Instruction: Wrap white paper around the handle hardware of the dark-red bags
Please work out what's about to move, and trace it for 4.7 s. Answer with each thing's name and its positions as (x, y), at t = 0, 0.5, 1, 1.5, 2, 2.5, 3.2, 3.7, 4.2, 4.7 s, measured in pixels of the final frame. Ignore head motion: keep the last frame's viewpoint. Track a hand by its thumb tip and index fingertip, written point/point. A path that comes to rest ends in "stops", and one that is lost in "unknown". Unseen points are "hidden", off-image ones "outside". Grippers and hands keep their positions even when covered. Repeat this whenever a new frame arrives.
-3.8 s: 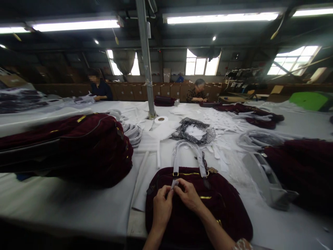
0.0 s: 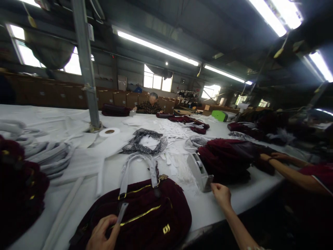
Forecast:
small white paper strip: (122, 212) (125, 211) (126, 209) (128, 208) (128, 210) (126, 211) (121, 213) (127, 214) (128, 217) (131, 206)
piece of clear tape: (210, 183) (130, 224) (117, 222) hidden hidden hidden hidden hidden hidden hidden
left hand: (122, 220)/(119, 221) (117, 223)/(118, 226) (115, 225)/(117, 228) (113, 224)/(115, 220) (116, 226)/(122, 222) (116, 226)/(119, 227) (114, 224)/(117, 225) (115, 224)/(121, 225) (114, 223)/(114, 214) (119, 239)/(128, 214)
right hand: (213, 185)/(213, 190) (134, 221)/(133, 228) (120, 218)/(120, 227) (122, 216)/(126, 224) (124, 218)/(126, 225) (122, 221)/(124, 227) (124, 220)/(121, 213) (122, 219)/(121, 219) (123, 219)/(119, 221) (124, 213)/(125, 214)

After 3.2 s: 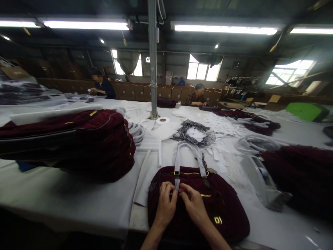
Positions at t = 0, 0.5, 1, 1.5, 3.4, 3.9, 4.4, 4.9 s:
small white paper strip: (177, 185) (181, 188) (182, 190) (183, 184) (178, 191) stops
left hand: (175, 191)/(177, 193) (176, 191)/(179, 194) (175, 190)/(173, 183) (178, 204)/(183, 188) unknown
right hand: (182, 192)/(179, 186) (181, 190)/(179, 190) (182, 191)/(179, 191) (181, 186)/(180, 187) (185, 184)/(182, 187) (190, 181)/(185, 183) (225, 165)/(224, 165) (229, 159)/(227, 157)

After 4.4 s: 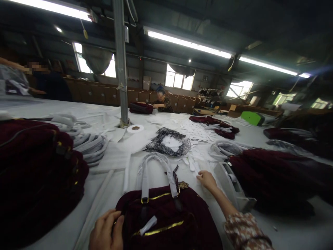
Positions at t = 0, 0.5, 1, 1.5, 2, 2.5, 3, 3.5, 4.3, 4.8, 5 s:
small white paper strip: hidden (202, 170) (179, 182) (134, 210) (127, 206) (118, 215) (114, 217) (114, 217) (110, 221) (111, 218) (113, 218)
left hand: (121, 220)/(121, 215) (120, 225)/(119, 220) (117, 225)/(119, 220) (112, 230)/(118, 225) (110, 230)/(117, 227) (110, 230)/(117, 227) (106, 232)/(114, 225) (106, 232)/(112, 224) (106, 228)/(111, 222) (111, 226)/(111, 216) (110, 225)/(115, 219)
right hand: (200, 176)/(199, 176) (204, 169)/(201, 167) (181, 180)/(179, 177) (135, 205)/(140, 205) (128, 201)/(131, 202) (115, 217)/(114, 212) (112, 220)/(114, 216) (107, 229)/(106, 227) (110, 226)/(106, 221) (111, 225)/(106, 227) (111, 225)/(106, 227)

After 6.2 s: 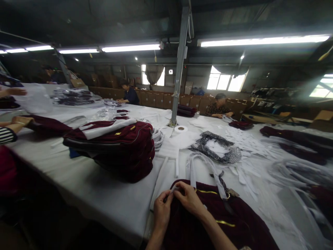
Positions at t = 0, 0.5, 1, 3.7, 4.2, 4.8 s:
piece of clear tape: hidden hidden hidden outside outside (316, 249)
right hand: (176, 191)/(173, 190) (177, 191)/(175, 191) (177, 191)/(175, 193) outside outside outside

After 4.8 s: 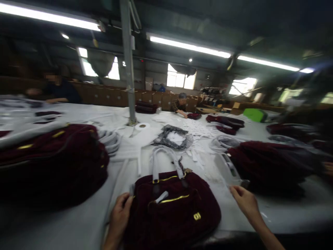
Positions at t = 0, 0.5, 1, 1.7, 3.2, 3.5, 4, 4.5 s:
small white paper strip: (132, 190) (129, 192) (129, 190) (131, 189) (126, 194) (124, 194) (128, 194) (130, 193)
piece of clear tape: (228, 186) (126, 200) hidden hidden hidden hidden hidden hidden
left hand: (131, 198)/(130, 196) (129, 199)/(130, 198) (127, 200)/(130, 199) (127, 199)/(128, 196) (124, 199)/(127, 201) (124, 201)/(127, 201) (125, 201)/(130, 200) (128, 201)/(131, 198)
right hand: (229, 189)/(229, 190) (129, 200)/(130, 205) (128, 196)/(130, 201) (131, 193)/(136, 199) (138, 185)/(134, 181) (131, 197)/(125, 194) (130, 196)/(129, 197) (131, 195)/(132, 196)

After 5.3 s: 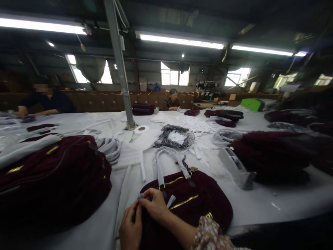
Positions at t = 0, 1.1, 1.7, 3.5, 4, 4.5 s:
dark-red handbag with white-wrapped handles: (185, 207) (181, 209) (185, 196) hidden (180, 171) (187, 182)
small white paper strip: (140, 197) (129, 204) hidden hidden hidden hidden
left hand: (139, 207)/(139, 203) (132, 209)/(129, 210) (160, 177)/(157, 172) (171, 135)/(167, 141) (176, 133)/(172, 138) (171, 133)/(167, 137)
right hand: (142, 202)/(142, 200) (204, 190)/(200, 191) (188, 167)/(190, 171) unknown

